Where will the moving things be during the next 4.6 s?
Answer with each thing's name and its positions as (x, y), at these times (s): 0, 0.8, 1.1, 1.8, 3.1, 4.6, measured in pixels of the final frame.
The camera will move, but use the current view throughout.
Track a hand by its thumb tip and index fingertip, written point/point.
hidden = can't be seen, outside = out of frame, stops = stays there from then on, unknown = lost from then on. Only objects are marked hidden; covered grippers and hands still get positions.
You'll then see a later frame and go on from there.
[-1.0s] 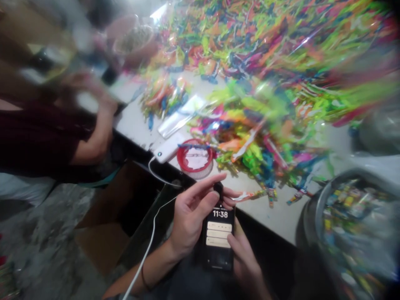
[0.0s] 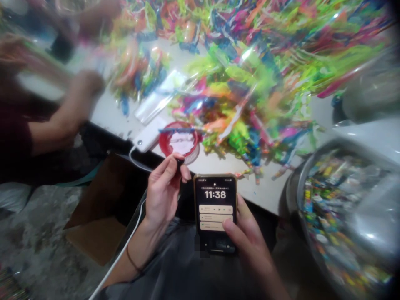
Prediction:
left hand: (175, 158)/(182, 159) (181, 158)/(186, 159) (181, 157)/(187, 159) (181, 158)/(186, 159) (184, 160)/(189, 161) (182, 162)/(189, 163)
right hand: (222, 215)/(223, 185) (226, 213)/(227, 185) (227, 211)/(227, 184) (237, 210)/(233, 181) (233, 213)/(233, 185) (232, 213)/(230, 183)

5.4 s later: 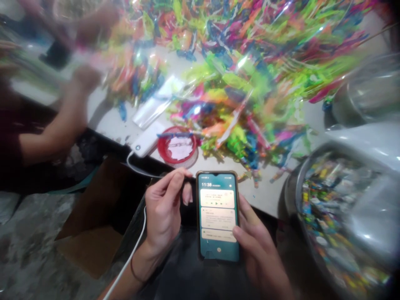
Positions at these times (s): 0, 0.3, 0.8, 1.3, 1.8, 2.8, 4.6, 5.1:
smartphone: (218, 217) (219, 216) (219, 215) (218, 213) (217, 213) (208, 204) (210, 175) (210, 175)
small black object: (186, 178) (186, 173) (190, 173) (191, 173) (192, 172) (186, 179) (194, 180) (194, 180)
pile of colorful plastic toys: (234, 114) (234, 114) (234, 114) (234, 114) (234, 114) (234, 114) (234, 114) (235, 103)
left hand: (182, 172)/(191, 173) (179, 170)/(192, 164) (190, 178)/(194, 168) (192, 179)/(194, 165) (191, 173)/(195, 164) (185, 179)/(186, 173) (196, 180)/(194, 178) unknown
right hand: (232, 220)/(228, 189) (231, 219)/(229, 188) (230, 218)/(228, 187) (230, 216)/(227, 186) (228, 214)/(225, 185) (215, 203)/(219, 182) (251, 179)/(251, 166) (233, 135)/(245, 108)

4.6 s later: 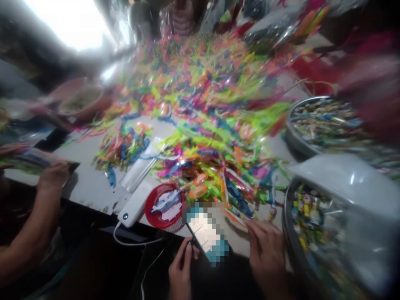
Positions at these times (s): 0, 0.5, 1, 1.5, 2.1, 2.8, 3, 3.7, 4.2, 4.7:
small black object: (190, 242) (190, 242) (191, 242) (191, 242) (193, 243) (184, 239) (187, 242) (183, 255) (194, 251) (216, 244)
pile of colorful plastic toys: (216, 167) (208, 159) (213, 158) (215, 160) stops
right hand: (247, 229)/(240, 215) (217, 181)/(218, 159) (222, 187)/(220, 168) (181, 186)/(170, 183) (223, 237)/(218, 226) (229, 232)/(224, 228) (229, 232)/(224, 228) (229, 233)/(224, 228) (228, 240)/(220, 235) (215, 248)/(207, 236)

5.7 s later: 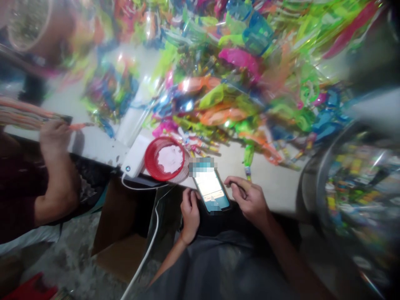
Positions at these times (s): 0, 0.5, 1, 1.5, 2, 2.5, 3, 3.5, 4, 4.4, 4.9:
left hand: (193, 192)/(195, 191) (193, 192)/(195, 191) (193, 192)/(196, 191) (193, 192)/(196, 190) (193, 192)/(195, 190) (194, 191)/(195, 190) (193, 191)/(195, 191) (192, 198)/(195, 191) (219, 220)/(209, 203) (214, 212)/(206, 200) (214, 211)/(205, 198)

